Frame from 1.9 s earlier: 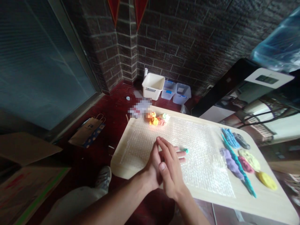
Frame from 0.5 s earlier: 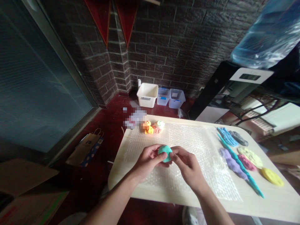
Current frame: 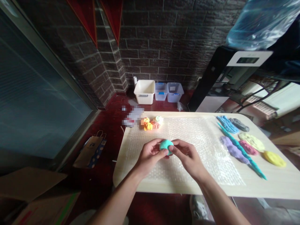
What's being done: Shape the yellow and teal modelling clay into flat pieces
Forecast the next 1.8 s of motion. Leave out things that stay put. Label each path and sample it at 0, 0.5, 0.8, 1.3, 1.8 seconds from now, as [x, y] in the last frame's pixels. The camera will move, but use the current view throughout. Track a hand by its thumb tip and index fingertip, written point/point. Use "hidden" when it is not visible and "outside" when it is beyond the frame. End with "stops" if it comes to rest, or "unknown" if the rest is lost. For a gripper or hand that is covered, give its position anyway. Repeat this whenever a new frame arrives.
left hand: [170, 150]/[168, 143] [168, 148]/[168, 145] [168, 147]/[167, 142] [163, 144]/[165, 143] [166, 148]/[165, 145]

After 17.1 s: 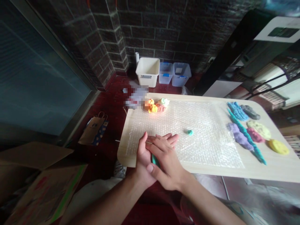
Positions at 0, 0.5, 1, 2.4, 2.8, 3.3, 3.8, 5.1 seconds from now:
teal modelling clay disc: [154, 160] [157, 151] [159, 154] hidden [161, 148] [169, 135] [171, 139] [171, 139]
right hand: [147, 168]/[140, 149] [153, 156]/[146, 143] [160, 147]/[150, 133] [145, 167]/[146, 134] [164, 143]/[159, 137] [173, 134]/[172, 131] [170, 137]/[174, 138] [172, 133]/[172, 133]

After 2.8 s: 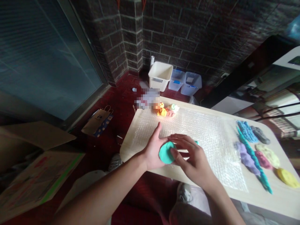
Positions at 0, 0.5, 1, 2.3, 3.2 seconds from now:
teal modelling clay disc: [167, 153] [179, 141] [180, 146] [179, 145] [169, 140]
left hand: [161, 123]/[183, 137] [181, 145]/[179, 142] [181, 150]/[182, 146] [180, 141]/[179, 140] [160, 123]/[173, 126]
right hand: [172, 149]/[167, 141] [183, 141]/[182, 138] [180, 143]/[183, 146] [182, 140]/[181, 140] [176, 136]/[176, 140]

